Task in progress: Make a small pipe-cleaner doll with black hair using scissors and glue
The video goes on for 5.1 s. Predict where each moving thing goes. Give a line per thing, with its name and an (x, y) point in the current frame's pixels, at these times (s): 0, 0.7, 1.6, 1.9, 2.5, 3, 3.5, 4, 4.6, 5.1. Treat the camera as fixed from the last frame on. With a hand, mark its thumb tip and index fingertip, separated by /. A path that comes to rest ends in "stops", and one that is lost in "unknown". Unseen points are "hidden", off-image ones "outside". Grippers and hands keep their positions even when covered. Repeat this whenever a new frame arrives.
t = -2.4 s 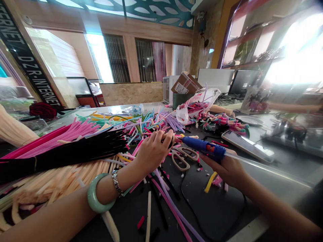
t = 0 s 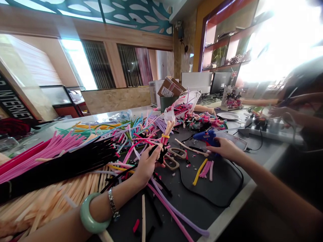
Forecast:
pipe-cleaner doll with black hair: (164, 144) (164, 144) (172, 152) (173, 154) (172, 151) (176, 152) (178, 153) (177, 152) (175, 150) (173, 150)
short yellow pipe cleaner: (199, 171) (191, 178) (184, 159) (182, 163) (185, 167) (174, 162) (176, 159) (177, 158) (178, 156) (181, 156)
left hand: (162, 145)/(163, 149) (161, 146)/(163, 151) (166, 150)/(173, 160) (166, 151)/(174, 161) (172, 156)/(170, 150) (174, 163)/(167, 147) (172, 166)/(171, 152) (173, 166)/(174, 152) (172, 159)/(170, 148) (168, 155)/(167, 146)

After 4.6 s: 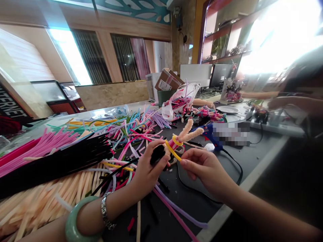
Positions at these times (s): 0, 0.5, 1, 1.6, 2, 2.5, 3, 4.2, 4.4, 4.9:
pipe-cleaner doll with black hair: (171, 145) (169, 146) (170, 148) (172, 150) (172, 152) (177, 158) (175, 153) (190, 173) (199, 190) (202, 189)
short yellow pipe cleaner: (173, 152) (175, 153) (174, 153) (177, 154) (181, 155) (184, 159) (183, 155) (184, 171) (198, 178) (209, 173)
left hand: (168, 155)/(166, 144) (164, 151)/(163, 142) (164, 150)/(164, 142) (166, 153)/(166, 145) (167, 153)/(167, 145) (169, 157)/(171, 150) (167, 154)/(169, 149) (178, 178)/(185, 163) (177, 195)/(196, 179) (190, 190)/(196, 187)
right hand: (179, 162)/(183, 164) (184, 163)/(187, 159) (184, 158)/(185, 157) (186, 156)/(186, 155) (189, 158)/(189, 156) (189, 156)/(190, 156) (187, 155)/(190, 154) (196, 167)/(193, 167) (200, 173)/(200, 174) (207, 177)/(209, 180)

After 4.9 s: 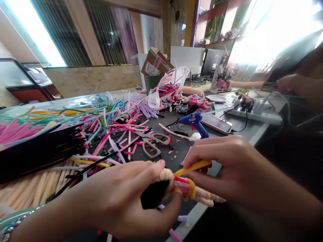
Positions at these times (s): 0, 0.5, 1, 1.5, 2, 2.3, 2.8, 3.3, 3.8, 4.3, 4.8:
pipe-cleaner doll with black hair: (180, 187) (170, 178) (167, 168) (167, 158) (167, 151) (166, 147) (165, 150) (166, 151) (165, 142) (163, 145) (158, 152)
short yellow pipe cleaner: (189, 168) (191, 186) (183, 186) (179, 168) (165, 150) (164, 147) (165, 151) (164, 152) (162, 145) (165, 146) (162, 148)
left hand: (166, 189)/(173, 186) (163, 187)/(175, 177) (156, 180)/(173, 174) (155, 170)/(174, 167) unknown
right hand: (187, 173)/(188, 176) (188, 181)/(186, 189) (196, 182)/(182, 188) (191, 172)/(179, 179) (184, 162)/(170, 162) (179, 163)/(173, 163) (178, 169)/(176, 179) (182, 171)/(166, 174) (178, 167)/(167, 161) (177, 157)/(170, 151) (171, 161)/(164, 152)

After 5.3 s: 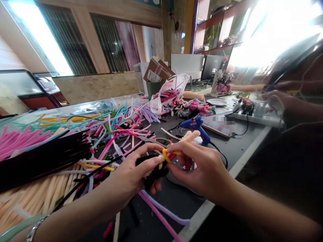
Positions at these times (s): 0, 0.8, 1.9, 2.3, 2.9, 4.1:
right hand: (173, 163)/(169, 155) (176, 160)/(169, 156) (177, 160)/(170, 156) (177, 160)/(170, 156) (177, 164)/(168, 154) (181, 164)/(168, 156)

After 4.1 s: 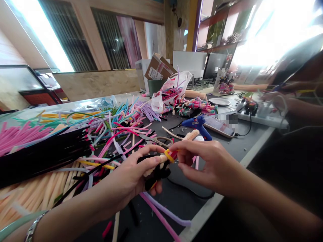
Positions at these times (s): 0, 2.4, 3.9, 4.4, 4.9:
pipe-cleaner doll with black hair: (166, 159) (142, 134) (140, 124) (144, 146) (150, 159)
short yellow pipe cleaner: (169, 155) (143, 127) (147, 128) (149, 152) (156, 167)
beige-handled scissors: (162, 141) (162, 141) hidden (201, 152) (198, 155)
left hand: (165, 158)/(167, 153) (144, 134)/(143, 130) (129, 138)/(138, 130) (136, 153)/(136, 141) (143, 166)/(144, 156)
right hand: (184, 165)/(170, 156) (201, 129)/(205, 130) unknown

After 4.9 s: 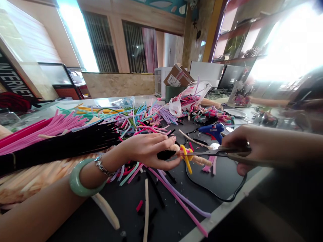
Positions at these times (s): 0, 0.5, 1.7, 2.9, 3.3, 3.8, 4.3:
pipe-cleaner doll with black hair: (182, 153) (182, 154) (177, 144) (172, 137) (171, 136) (170, 134) (170, 132)
short yellow pipe cleaner: (186, 159) (186, 162) (180, 147) (176, 135) (173, 135) (170, 130) (170, 130)
beige-handled scissors: (225, 154) (224, 156) (217, 154) (212, 180) stops
left hand: (173, 158)/(178, 149) (172, 159)/(179, 150) (166, 149)/(175, 146) (163, 142)/(175, 140) (160, 139)/(173, 140) (159, 136)/(171, 136) (159, 136)/(170, 136)

